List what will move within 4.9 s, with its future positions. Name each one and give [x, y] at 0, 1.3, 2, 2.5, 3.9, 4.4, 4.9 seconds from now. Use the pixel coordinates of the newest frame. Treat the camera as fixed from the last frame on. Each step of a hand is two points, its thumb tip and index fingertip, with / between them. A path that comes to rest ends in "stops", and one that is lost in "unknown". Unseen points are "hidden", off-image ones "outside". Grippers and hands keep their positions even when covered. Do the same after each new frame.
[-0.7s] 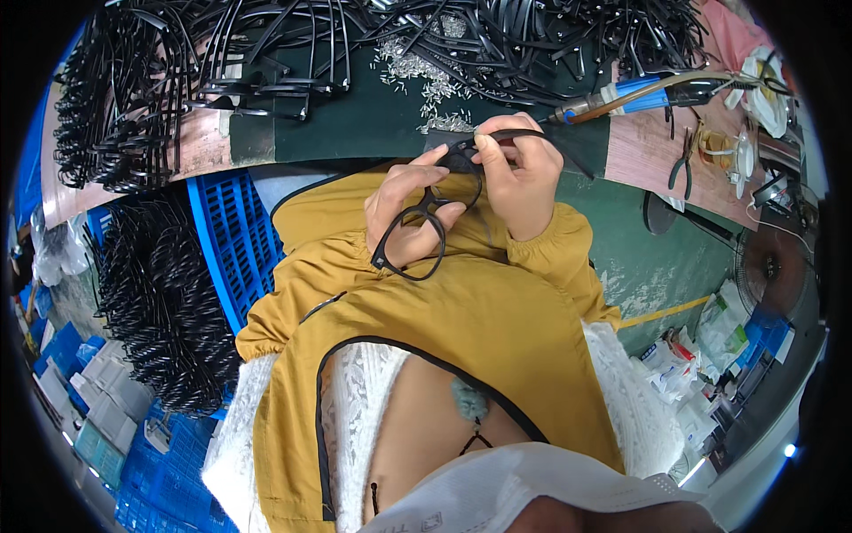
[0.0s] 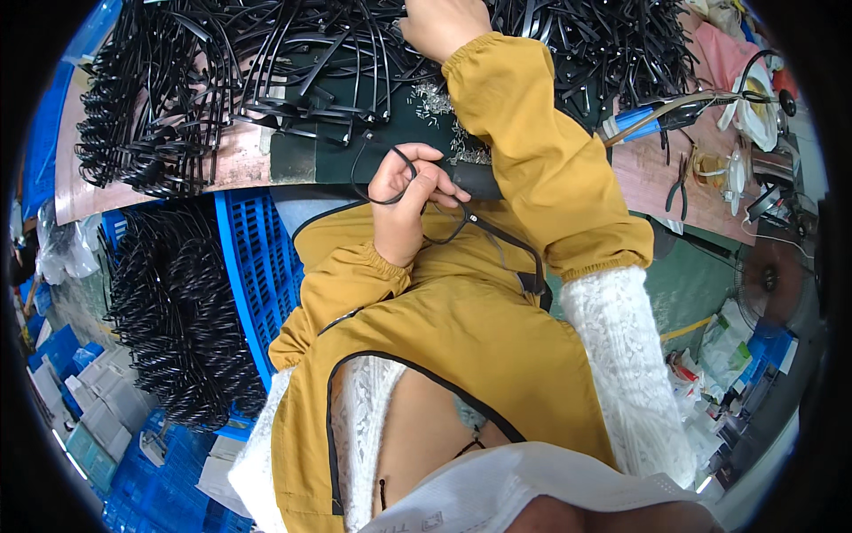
black eyeglass frame front: [415, 191] [473, 239] [474, 238] [454, 207] [458, 239] [449, 239] [439, 239]
black eyeglass temple arm: [514, 240] [476, 302] [507, 295] [483, 325] [365, 318] [495, 332] [486, 333]
black eyeglass temple arm: hidden [569, 170] [518, 151] [462, 123] [425, 127] [534, 224] [529, 230]
blue and black electric screwdriver: [642, 121] [642, 121] [642, 121] [635, 136] [601, 116] [596, 134] [575, 123]
left hand: [431, 165]/[438, 153] [487, 210]/[513, 216] [488, 208]/[510, 210] [468, 163]/[484, 151] [458, 188]/[497, 197] [467, 227]/[485, 214] [465, 222]/[471, 213]
right hand: outside [515, 166]/[521, 158] [503, 177]/[506, 165] [652, 106]/[639, 80] [616, 86]/[608, 77] [590, 98]/[582, 79] [568, 104]/[557, 111]

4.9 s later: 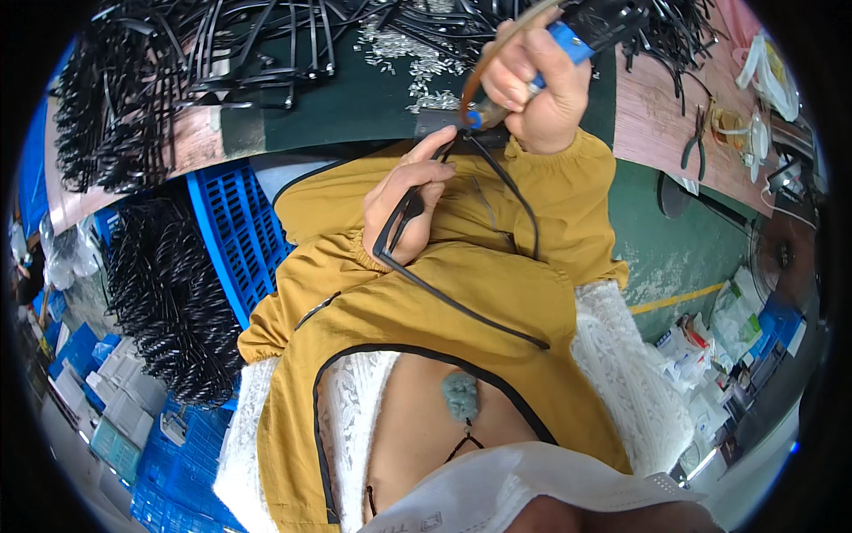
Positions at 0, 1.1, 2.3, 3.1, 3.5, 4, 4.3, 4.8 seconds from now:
black eyeglass frame front: [411, 200] [267, 87] [214, 130] stops
blue and black electric screwdriver: [556, 51] [651, 68] stops
black eyeglass frame front: hidden hidden [380, 144] [411, 190] [399, 177] [357, 150] [360, 146] [360, 138]
black eyeglass temple arm: hidden hidden [527, 117] [498, 95] [525, 97] [476, 200] [485, 205] [469, 216]
left hand: [435, 179]/[441, 168] [237, 30]/[230, 47] [410, 141]/[399, 97] [447, 189]/[418, 163] [439, 181]/[399, 142] [358, 108]/[377, 101] [365, 110]/[383, 103] [330, 99]/[394, 113]
right hand: [545, 28]/[532, 38] [594, 7]/[604, 7] [494, 118]/[488, 108] [461, 107]/[462, 105] [461, 116]/[459, 107] outside outside [602, 113]/[593, 80]

